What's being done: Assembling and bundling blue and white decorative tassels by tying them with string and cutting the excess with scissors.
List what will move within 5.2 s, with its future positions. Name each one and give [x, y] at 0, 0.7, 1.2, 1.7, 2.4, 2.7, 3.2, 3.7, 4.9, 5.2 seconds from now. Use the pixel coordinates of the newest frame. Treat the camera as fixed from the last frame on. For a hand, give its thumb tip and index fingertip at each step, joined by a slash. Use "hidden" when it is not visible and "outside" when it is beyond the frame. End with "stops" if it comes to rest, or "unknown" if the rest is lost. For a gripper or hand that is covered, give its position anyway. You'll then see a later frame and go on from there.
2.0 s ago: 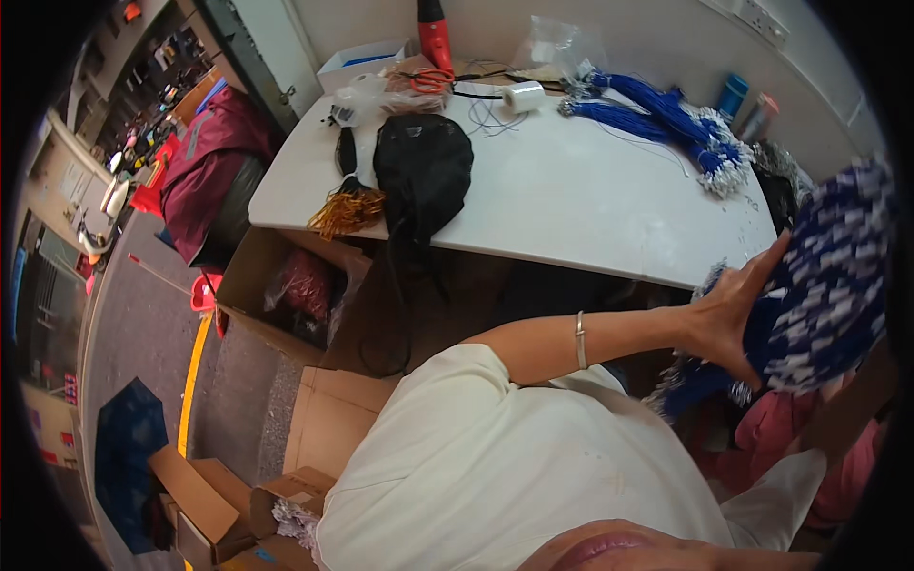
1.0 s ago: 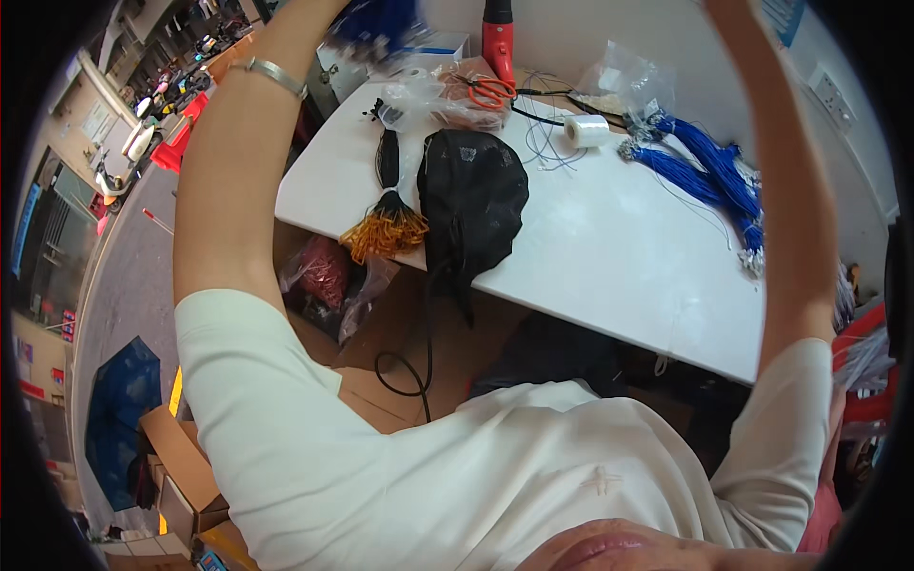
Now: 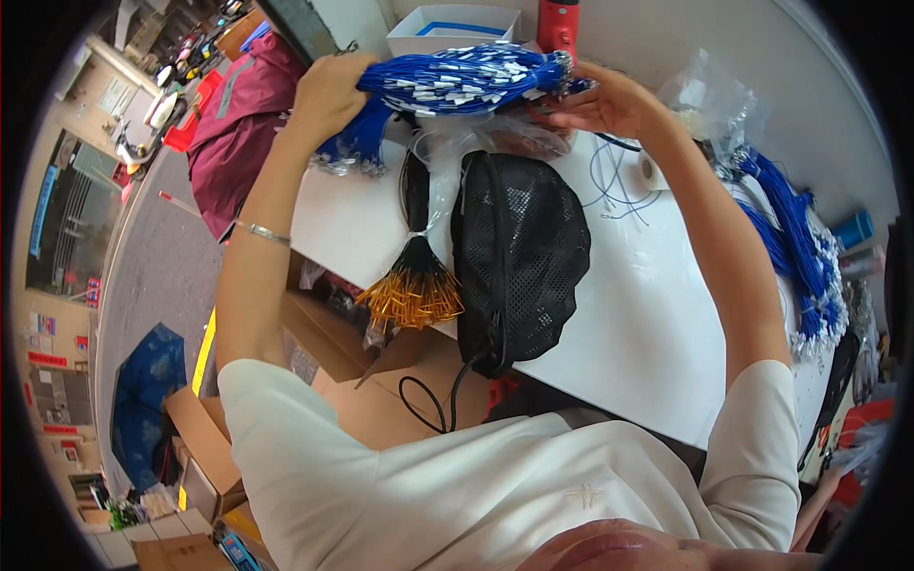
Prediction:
blue cord bundle with white tags: [450, 71] [446, 32] [426, 25] [416, 48] [526, 35] outside [797, 333] [682, 333] [704, 342] [698, 326]
blue cord bundle with white tags: [457, 100] [456, 77] stops
red-handled scissors: [552, 115] [552, 115] [552, 115] [552, 115] [552, 115] [552, 115] [552, 115] hidden [578, 90] [577, 86]
left hand: [367, 79]/[379, 47] [377, 43]/[372, 43] [367, 67]/[368, 73] [338, 79]/[337, 78] [489, 67]/[455, 74] [517, 57]/[512, 58] [772, 293]/[755, 301] [672, 252]/[668, 254] [695, 265]/[689, 281] [676, 245]/[680, 255]
right hand: [570, 75]/[565, 97] [541, 73]/[548, 30] [530, 27]/outside [543, 87]/[540, 50] [585, 64]/[611, 60] [646, 52]/[599, 51] [803, 245]/[767, 235] [692, 332]/[722, 290] [524, 67]/[536, 72] outside/[624, 16]

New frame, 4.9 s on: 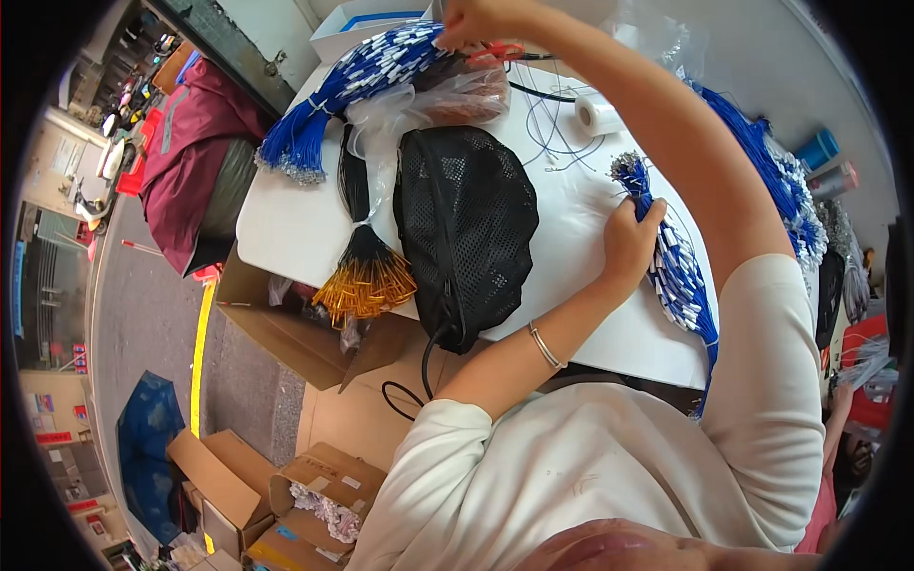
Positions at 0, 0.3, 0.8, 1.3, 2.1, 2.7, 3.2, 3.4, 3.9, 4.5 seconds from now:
blue cord bundle with white tags: [677, 278] [666, 264] [668, 271] [660, 266] [662, 268] [661, 274] [635, 247] [640, 252] [681, 280] [676, 278]
red-handled scissors: [493, 53] [477, 43] [730, 236] [710, 258] [735, 243] [768, 270] [783, 356] [786, 384] [752, 371] [743, 366]
left hand: [650, 203]/[648, 221] [626, 185]/[633, 197] [633, 183]/[639, 186] [616, 166]/[634, 179] [623, 171]/[641, 176] [627, 177]/[637, 181] [623, 149]/[610, 167] [613, 165]/[587, 172] [686, 314]/[707, 304] [684, 316]/[706, 304]
right hand: [437, 43]/[450, 45] outside [727, 246]/[733, 251] [709, 261]/[715, 243] [732, 250]/[730, 215] [760, 263]/[752, 241] [780, 346]/[776, 327] [782, 375]/[779, 355] [737, 365]/[737, 374] [725, 361]/[732, 375]

